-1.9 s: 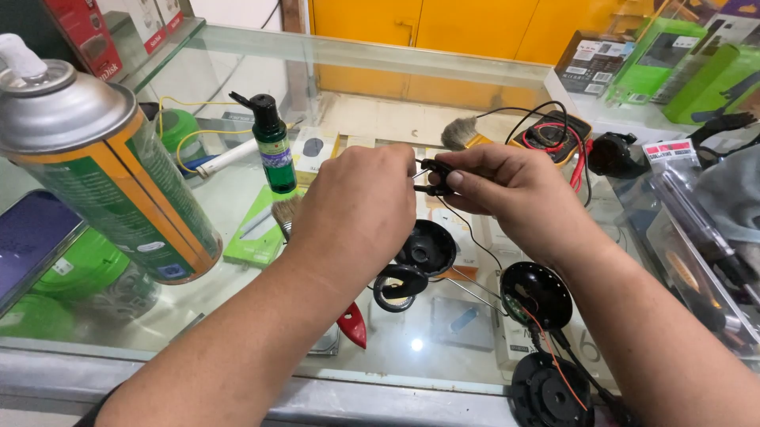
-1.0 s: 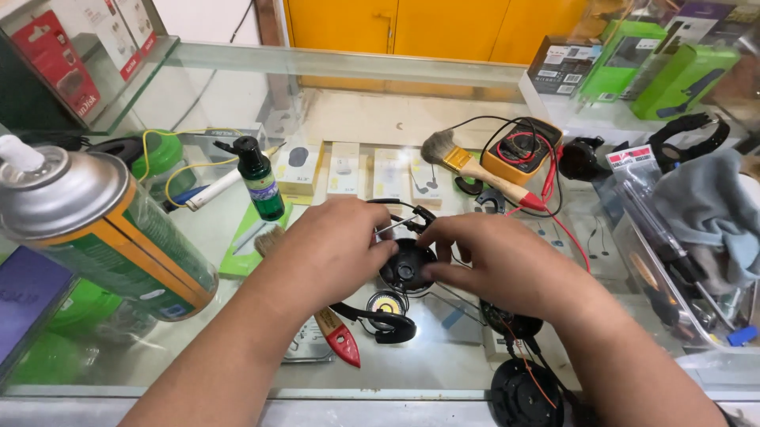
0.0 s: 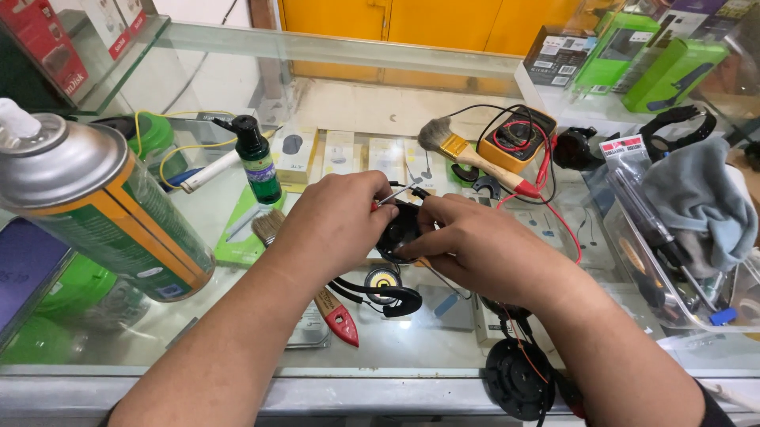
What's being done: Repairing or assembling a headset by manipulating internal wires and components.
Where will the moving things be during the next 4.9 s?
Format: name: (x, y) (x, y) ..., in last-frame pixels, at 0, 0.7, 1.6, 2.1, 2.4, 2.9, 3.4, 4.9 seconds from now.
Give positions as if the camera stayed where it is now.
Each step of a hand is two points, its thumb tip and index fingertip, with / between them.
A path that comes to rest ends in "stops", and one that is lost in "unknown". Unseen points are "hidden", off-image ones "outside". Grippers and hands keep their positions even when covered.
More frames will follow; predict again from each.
black headset headband: (354, 288) (351, 288) (346, 301) (369, 332) (369, 332) (369, 332) (369, 332) (355, 304)
small red-handled screwdriver: (382, 202) (384, 203) (387, 211) (391, 184) (410, 208) (437, 191) (444, 191) (397, 208)
empty black ear cup shell: (400, 235) (394, 238) (391, 257) (411, 258) stops
left hand: (379, 207)/(382, 196) (375, 208)/(380, 200) (388, 225)/(396, 220) (409, 182)/(411, 174) (434, 202)/(437, 196) (435, 197)/(457, 185) (440, 201)/(457, 180) (378, 217)/(412, 197)
right hand: (429, 254)/(410, 258) (418, 259)/(406, 263) (407, 279)/(405, 282) (445, 205)/(426, 202) (454, 195)/(442, 186) (481, 167)/(479, 148) (484, 164)/(482, 139) (433, 220)/(419, 193)

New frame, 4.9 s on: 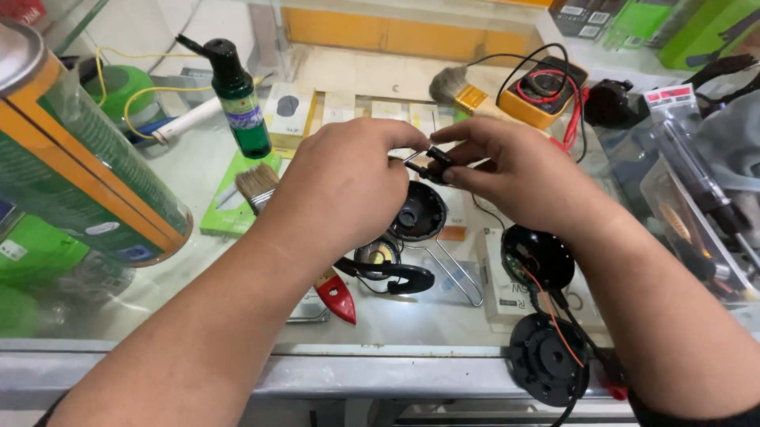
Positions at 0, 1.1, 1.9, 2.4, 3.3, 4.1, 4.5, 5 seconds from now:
small red-handled screwdriver: (407, 158) (412, 120) (417, 128) (404, 117) (395, 108) (389, 108) (386, 114) (386, 116)
left hand: (384, 166)/(424, 146) (395, 133)/(433, 104) (401, 140)/(441, 112) (392, 130)/(424, 101) (377, 126)/(408, 94) (375, 127)/(402, 93) (370, 130)/(400, 94) (366, 134)/(399, 99)
right hand: (449, 175)/(432, 144) (450, 167)/(433, 147) (452, 171)/(425, 153) (445, 163)/(434, 129) (456, 137)/(430, 114) (445, 136)/(433, 136) stops

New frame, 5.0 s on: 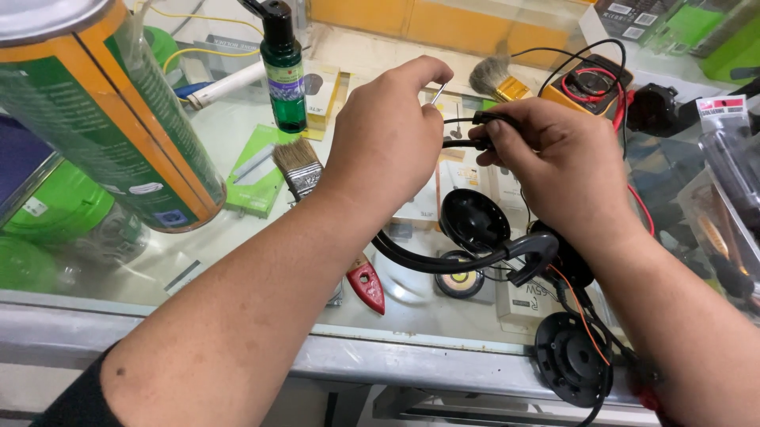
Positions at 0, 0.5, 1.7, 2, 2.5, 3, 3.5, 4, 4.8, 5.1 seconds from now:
black headset headband: (401, 255) (415, 264) (447, 252) (460, 241) (458, 238) (409, 232) (409, 233) (375, 213) (373, 164) (395, 220)
small red-handled screwdriver: (435, 97) (464, 99) (487, 124) (483, 124) (476, 126) (474, 122) (473, 129) (428, 104) (469, 90) (485, 84)
left hand: (414, 114)/(449, 81) (443, 113)/(485, 87) (465, 140)/(505, 114) (461, 140)/(502, 107) (458, 135)/(497, 109) (456, 133)/(461, 172) (462, 127)/(465, 158) (439, 114)/(404, 133) (375, 256)/(395, 254) (503, 128)/(507, 132)
right hand: (496, 126)/(482, 125) (498, 125)/(481, 129) (514, 108)/(496, 104) (512, 114)/(495, 102) (509, 120)/(495, 106) (494, 127)/(487, 107) (487, 124)/(482, 111) (492, 127)/(487, 127) (502, 126)/(491, 118) (508, 121)/(495, 120)

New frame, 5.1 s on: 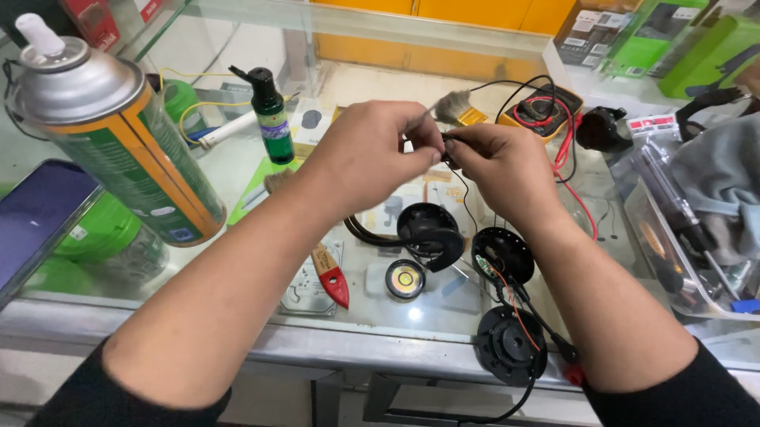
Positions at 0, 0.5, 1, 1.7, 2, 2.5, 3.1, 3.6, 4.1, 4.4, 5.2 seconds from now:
black headset headband: (360, 231) (370, 223) (381, 247) (377, 257) (381, 253) (377, 250) stops
small red-handled screwdriver: (416, 122) (432, 109) (429, 115) stops
left hand: (433, 154)/(437, 158) (435, 126)/(432, 131) (421, 128)/(417, 135) (414, 135)/(421, 136) (424, 126)/(418, 135) (423, 123)/(415, 138) (427, 122)/(414, 134) (426, 123)/(415, 136) stops
right hand: (452, 147)/(444, 146) (468, 127)/(455, 129) (463, 144)/(446, 129) (450, 147)/(442, 136) (455, 144)/(448, 133) (458, 141)/(449, 133) (459, 144)/(447, 133) (456, 147)/(443, 136) (455, 148)/(443, 140) stops

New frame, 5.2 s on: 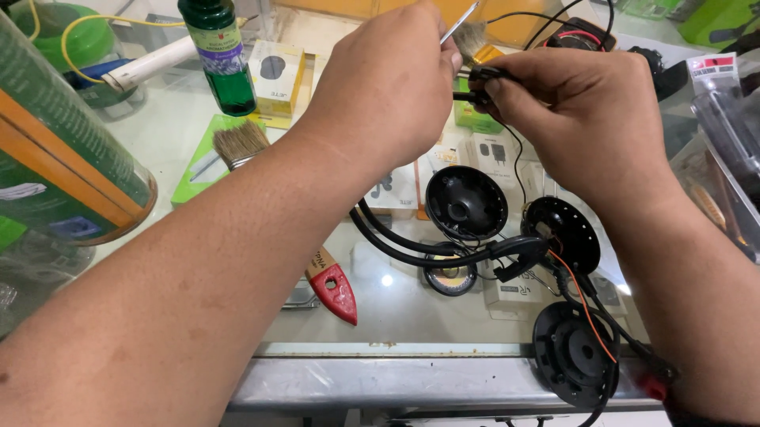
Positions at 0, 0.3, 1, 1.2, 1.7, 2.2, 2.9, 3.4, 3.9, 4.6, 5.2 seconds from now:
black headset headband: (375, 230) (377, 229) (372, 228) (369, 232) (368, 231) (367, 234) (371, 235) (369, 230) (368, 236) (363, 239) (353, 224)
small red-handled screwdriver: (451, 30) (445, 23) (451, 25) (452, 23) (468, 29) (479, 34) (480, 26) (455, 17) (461, 21) (465, 43) (461, 33)
left hand: (445, 51)/(436, 72) (452, 54)/(450, 66) (467, 79)/(480, 75) (470, 74)/(482, 70) (476, 78)/(488, 75) (477, 78)/(488, 77) (479, 84)/(484, 77) (488, 68)/(480, 53) (483, 74)/(469, 68) (512, 53)/(444, 95) (510, 58)/(456, 69)
right hand: (492, 85)/(478, 79) (499, 82)/(484, 70) (501, 86)/(497, 113) (503, 84)/(492, 110) (512, 86)/(495, 112) (494, 83)/(477, 90) (483, 85)/(475, 91) (498, 73)/(481, 75) (499, 74)/(482, 72) (526, 59)/(509, 46) (531, 64)/(519, 35)

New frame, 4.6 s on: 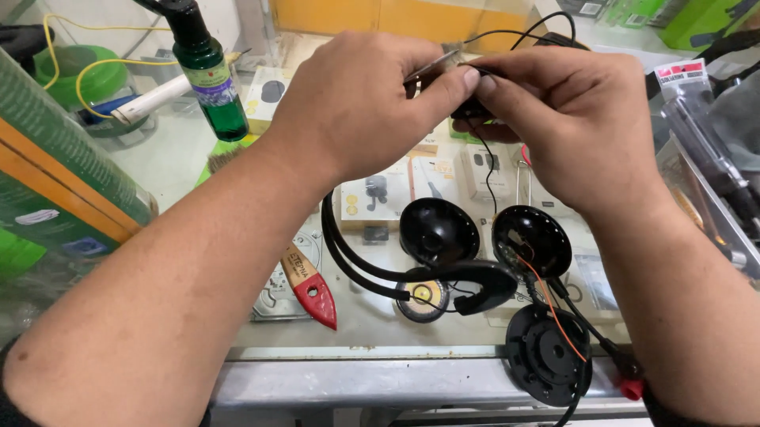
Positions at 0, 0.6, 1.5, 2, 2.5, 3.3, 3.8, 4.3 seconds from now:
black headset headband: (340, 251) (329, 238) (343, 235) (343, 235) (339, 235) (354, 234) (362, 225) (363, 223)
small red-handled screwdriver: (422, 70) (418, 62) (428, 65) (425, 61) (417, 56) (415, 55) (427, 53) (434, 80)
left hand: (466, 77)/(407, 116) (462, 82)/(419, 93) (465, 85)/(431, 92) (462, 76)/(427, 96) (462, 67)/(427, 92) (430, 57)/(409, 84) (388, 107)/(400, 96) (400, 96)/(412, 105)
right hand: (478, 82)/(464, 70) (481, 87)/(470, 61) (492, 78)/(480, 87) (491, 72)/(475, 78) (489, 73)/(471, 60) (485, 66)/(471, 88) stops

